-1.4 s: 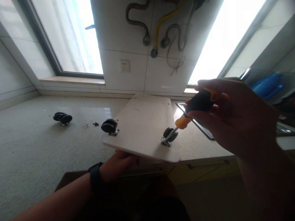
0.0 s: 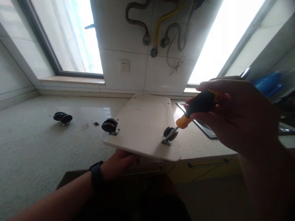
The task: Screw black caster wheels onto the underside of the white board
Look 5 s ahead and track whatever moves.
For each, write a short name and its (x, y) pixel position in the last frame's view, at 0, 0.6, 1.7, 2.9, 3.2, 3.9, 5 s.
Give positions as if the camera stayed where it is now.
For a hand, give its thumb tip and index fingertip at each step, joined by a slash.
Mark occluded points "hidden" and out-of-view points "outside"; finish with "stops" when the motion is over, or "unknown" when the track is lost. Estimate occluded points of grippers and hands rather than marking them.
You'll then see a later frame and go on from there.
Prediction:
yellow and black screwdriver: (193, 113) (187, 109) (170, 108) (175, 107) (175, 106) (179, 108) (188, 110)
left hand: (139, 154)/(139, 164) (139, 154)/(138, 164) (138, 157)/(137, 166) (138, 158)/(138, 165) (139, 159)/(139, 166) (179, 133)/(170, 123) (182, 129)/(179, 132)
right hand: (193, 115)/(201, 85) (183, 112)/(190, 83) (169, 97)/(158, 76) (173, 99)/(172, 81) (173, 90)/(174, 81) (167, 99)/(177, 82) (185, 98)/(176, 90)

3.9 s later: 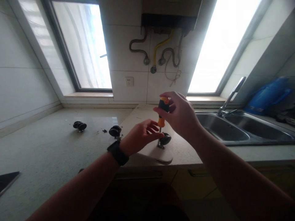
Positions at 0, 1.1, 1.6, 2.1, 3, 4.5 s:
left hand: (164, 135)/(160, 128) (168, 133)/(167, 135) (167, 133)/(164, 134) (168, 134)/(166, 131) stops
right hand: (153, 110)/(160, 98) (160, 110)/(157, 104) (157, 103)/(167, 104) (157, 108)/(174, 102) (154, 115)/(161, 104) (156, 109)/(170, 103)

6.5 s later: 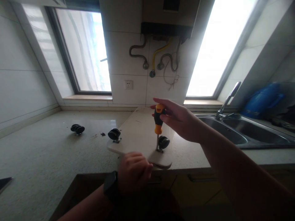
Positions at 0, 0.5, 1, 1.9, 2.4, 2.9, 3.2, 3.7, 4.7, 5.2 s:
yellow and black screwdriver: (159, 124) (158, 124) (161, 125) (160, 122) (159, 122) (158, 121) (154, 126) (173, 132) (179, 162) (174, 147)
left hand: (153, 163)/(150, 173) (149, 159)/(156, 175) (150, 158)/(153, 175) (150, 156)/(154, 169) (150, 156)/(152, 171) (148, 156)/(151, 170) (147, 156)/(149, 170) (145, 156)/(149, 168) (136, 151)/(139, 162) (129, 148)/(129, 163)
right hand: (160, 115)/(152, 100) (153, 119)/(155, 108) (156, 114)/(157, 107) (155, 111)/(163, 108) (151, 110)/(156, 104) (150, 112)/(156, 105) (148, 115)/(151, 108) (166, 133)/(158, 125) (169, 143)/(173, 139) (171, 129)/(170, 133)

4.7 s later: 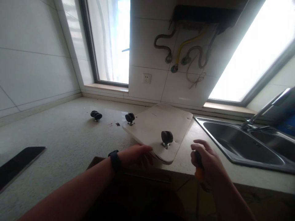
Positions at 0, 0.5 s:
yellow and black screwdriver: (199, 170) (190, 152)
left hand: (153, 148)/(154, 160) (144, 144)/(143, 158)
right hand: (190, 146)/(193, 143) (189, 131)/(187, 135)

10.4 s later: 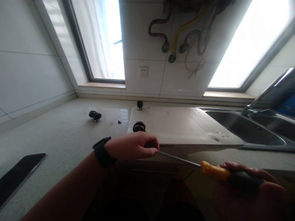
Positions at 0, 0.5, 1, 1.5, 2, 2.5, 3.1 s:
white board with black casters: (181, 126) (181, 126) (176, 124) (170, 125) (168, 124) (168, 122) (168, 121)
left hand: (159, 154)/(158, 156) (138, 116)/(138, 122) (132, 122)/(138, 127) (133, 120)/(141, 125) (133, 119)/(140, 124) (133, 119)/(140, 124) (133, 119)/(138, 125)

